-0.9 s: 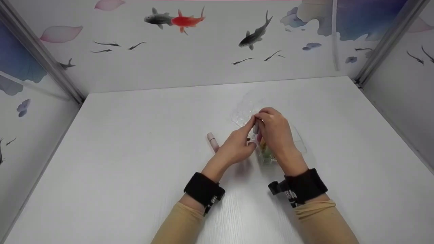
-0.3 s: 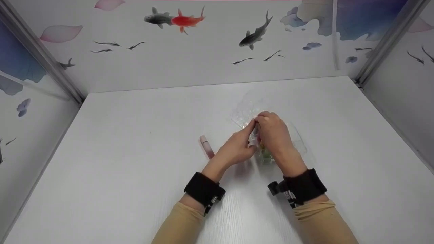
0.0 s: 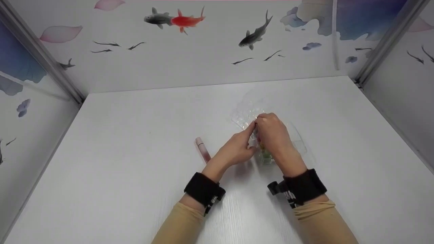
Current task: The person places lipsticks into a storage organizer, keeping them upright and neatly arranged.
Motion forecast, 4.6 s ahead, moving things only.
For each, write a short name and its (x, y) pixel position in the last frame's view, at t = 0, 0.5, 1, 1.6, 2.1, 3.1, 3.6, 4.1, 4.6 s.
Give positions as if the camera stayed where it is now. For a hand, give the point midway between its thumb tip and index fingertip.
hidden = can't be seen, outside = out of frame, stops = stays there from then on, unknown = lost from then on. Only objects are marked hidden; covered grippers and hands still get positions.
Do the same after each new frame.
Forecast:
pink lip gloss tube: (203, 150) (203, 150) (203, 150) (182, 167) (200, 163) (223, 141) (241, 122) (249, 114) (256, 109)
left hand: (257, 134) (253, 133) (216, 134) (186, 155) (207, 150) (230, 126) (242, 118) (250, 117) (255, 118)
right hand: (262, 128) (259, 124) (241, 127) (214, 159) (215, 164) (227, 132) (242, 116) (253, 108) (260, 105)

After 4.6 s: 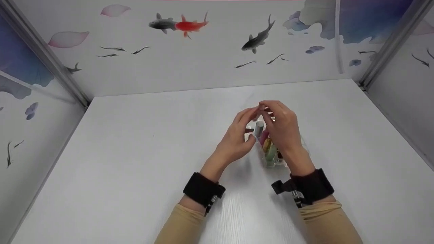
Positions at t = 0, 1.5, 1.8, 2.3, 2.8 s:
pink lip gloss tube: (259, 113) (266, 121) stops
left hand: (258, 122) (266, 130) (267, 130) (265, 129) (254, 128)
right hand: (262, 109) (270, 114) (270, 114) (269, 115) (277, 117)

